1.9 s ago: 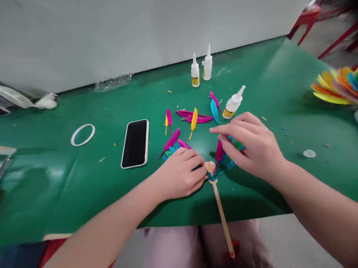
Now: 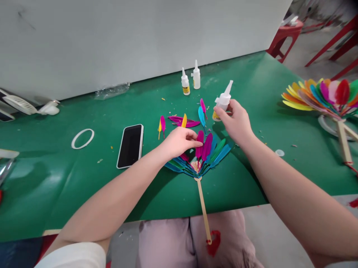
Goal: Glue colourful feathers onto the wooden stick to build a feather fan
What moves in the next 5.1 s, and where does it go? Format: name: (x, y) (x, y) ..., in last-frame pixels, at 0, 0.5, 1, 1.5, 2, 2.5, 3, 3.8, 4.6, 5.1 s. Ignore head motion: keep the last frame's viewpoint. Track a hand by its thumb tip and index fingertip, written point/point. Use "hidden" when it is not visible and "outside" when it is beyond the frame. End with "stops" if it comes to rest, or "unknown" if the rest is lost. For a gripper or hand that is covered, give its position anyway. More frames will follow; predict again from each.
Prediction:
white glue bottle with yellow label: (222, 103) (222, 103) (226, 105) (252, 117) (223, 129) (236, 123) (237, 122) (217, 138) stops
magenta feather: (200, 145) (203, 146) (175, 136) (208, 192) (206, 187) (203, 186) (203, 187) (202, 190) (199, 188) (199, 189)
left hand: (206, 144)/(196, 146) (208, 146)/(202, 147) (176, 138)/(178, 134) (212, 193)/(218, 190) (212, 188)/(221, 186) (209, 188)/(219, 182) (208, 187)/(218, 182) (213, 188)/(220, 185) (213, 186)/(218, 181) (211, 186)/(219, 186)
right hand: (216, 109)/(218, 106) (215, 109)/(217, 107) (231, 96)/(225, 98) (291, 79)/(252, 110) (241, 108)/(227, 116) (223, 114)/(230, 125) (236, 107)/(224, 110) (221, 124)/(214, 135) (238, 114)/(216, 129) (227, 115)/(221, 130)

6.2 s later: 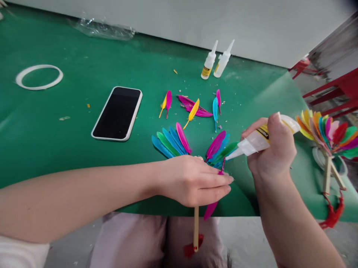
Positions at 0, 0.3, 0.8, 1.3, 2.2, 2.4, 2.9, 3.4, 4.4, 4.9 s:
white glue bottle with yellow label: (260, 138) (262, 138) (261, 138) (261, 138) (260, 138) (259, 139) (263, 139) (264, 141) (271, 140) (273, 141)
magenta feather: (215, 196) (215, 196) (215, 195) (215, 196) (214, 196) (214, 196) (213, 195) (214, 197) (215, 202) (215, 203)
left hand: (224, 192)/(229, 189) (225, 194)/(228, 191) (224, 194)/(228, 192) (225, 194)/(228, 193) (225, 193)/(228, 189) (225, 194)/(230, 188) (225, 194)/(229, 189) (224, 195)/(228, 191) (217, 200)/(230, 194) (217, 198)/(230, 195)
right hand: (277, 114)/(249, 133) (279, 114)/(255, 134) (277, 115)/(256, 133) (276, 115)/(251, 133) (275, 116)/(251, 134) (273, 119)/(247, 134) (279, 117)/(253, 136) (273, 120)/(247, 134) (265, 128)/(252, 133) (272, 127)/(255, 131)

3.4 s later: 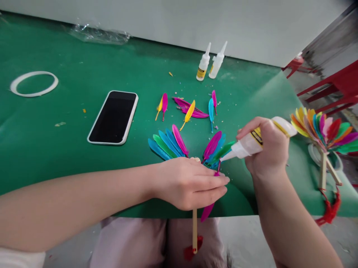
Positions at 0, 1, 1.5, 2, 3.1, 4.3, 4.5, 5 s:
white glue bottle with yellow label: (255, 141) (262, 140) (264, 141) (263, 132) (298, 95) (245, 119) stops
magenta feather: (211, 197) (212, 203) (212, 204) (212, 203) (210, 194) (206, 141) (208, 142) (209, 143)
left hand: (219, 196)/(224, 191) (213, 200)/(226, 194) (213, 198)/(226, 194) (213, 199)/(225, 194) (214, 181)/(229, 176) (213, 142)/(217, 120) (213, 144)/(217, 121) (214, 147)/(219, 126)
right hand: (263, 120)/(240, 134) (256, 128)/(245, 132) (263, 126)/(247, 131) (256, 122)/(251, 127) (308, 99)/(283, 99) (199, 187)/(200, 170) (195, 182)/(196, 170) (195, 182)/(197, 165)

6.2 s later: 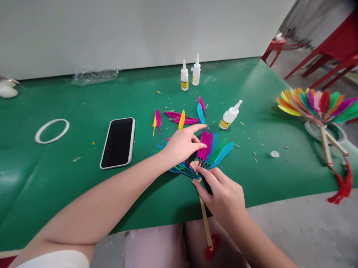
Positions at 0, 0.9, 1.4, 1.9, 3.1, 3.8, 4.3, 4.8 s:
left hand: (207, 146)/(208, 126) (207, 146)/(210, 127) (208, 145)/(210, 127) (193, 125)/(194, 112) (176, 141)/(178, 126) (195, 179)/(198, 167) (196, 179)/(197, 166) (174, 133)/(173, 113)
right hand: (197, 180)/(196, 166) (192, 193)/(198, 184) (193, 189)/(199, 182) (193, 192)/(197, 184) (187, 199)/(192, 183) (199, 190)/(201, 186) (198, 187)/(197, 182) (242, 129)/(257, 113)

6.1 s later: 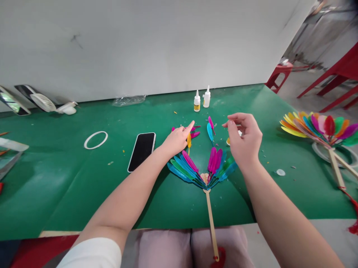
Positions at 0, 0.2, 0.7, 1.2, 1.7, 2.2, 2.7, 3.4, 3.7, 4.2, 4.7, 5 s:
white glue bottle with yellow label: (235, 137) (235, 137) (235, 137) (235, 137) (235, 137) (235, 137) (235, 137) (235, 137) (235, 135) (236, 119) (240, 142) (240, 133)
magenta feather: (194, 135) (194, 135) (187, 128) (170, 101) (176, 124) (189, 132) (194, 137) (176, 114) (171, 132) (194, 151) (208, 164) (209, 164)
left hand: (183, 139)/(193, 121) (183, 139)/(191, 121) (179, 136)/(186, 117) (172, 108)/(171, 108) (186, 117)/(192, 102) (195, 133)/(198, 117) (195, 136)/(198, 134) (181, 115)/(178, 111) (173, 133)/(174, 132) (186, 156)/(197, 156) (201, 171)/(208, 171) (198, 171)/(207, 170)
right hand: (231, 122)/(228, 118) (231, 123)/(228, 119) (227, 124)/(224, 121) (219, 128)/(215, 125) (212, 128)/(207, 132) (200, 142)/(200, 146) (207, 133)/(209, 144) (251, 118)/(262, 100) (230, 142)/(232, 135) (238, 119)/(238, 116) (251, 112)/(242, 121) (225, 129)/(224, 117)

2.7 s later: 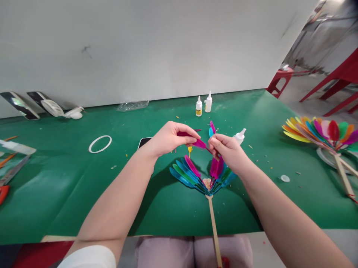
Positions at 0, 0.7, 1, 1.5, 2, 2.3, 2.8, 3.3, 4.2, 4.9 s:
white glue bottle with yellow label: (238, 138) (238, 138) (237, 140) (238, 125) (242, 147) (242, 139) (235, 134) (255, 132) (237, 145) (239, 142)
magenta feather: (196, 142) (176, 117) (170, 136) (198, 159) (216, 169) (220, 168) (219, 165) (217, 166) (214, 168) (215, 169)
left hand: (198, 141)/(200, 139) (183, 120)/(181, 116) (176, 138)/(177, 136) (189, 160)/(199, 160) (204, 176)/(210, 176) (201, 176)/(209, 175) (199, 173)/(208, 172) (200, 174)/(208, 173) (202, 173)/(210, 174) (205, 177)/(208, 179)
right hand: (209, 138)/(211, 149) (252, 124)/(263, 106) (232, 147)/(234, 140) (240, 124)/(240, 121) (253, 118)/(244, 127) (227, 134)/(226, 122) (224, 136)/(225, 120) (233, 127)/(242, 133) (233, 130)/(222, 136) (258, 119)/(234, 138)

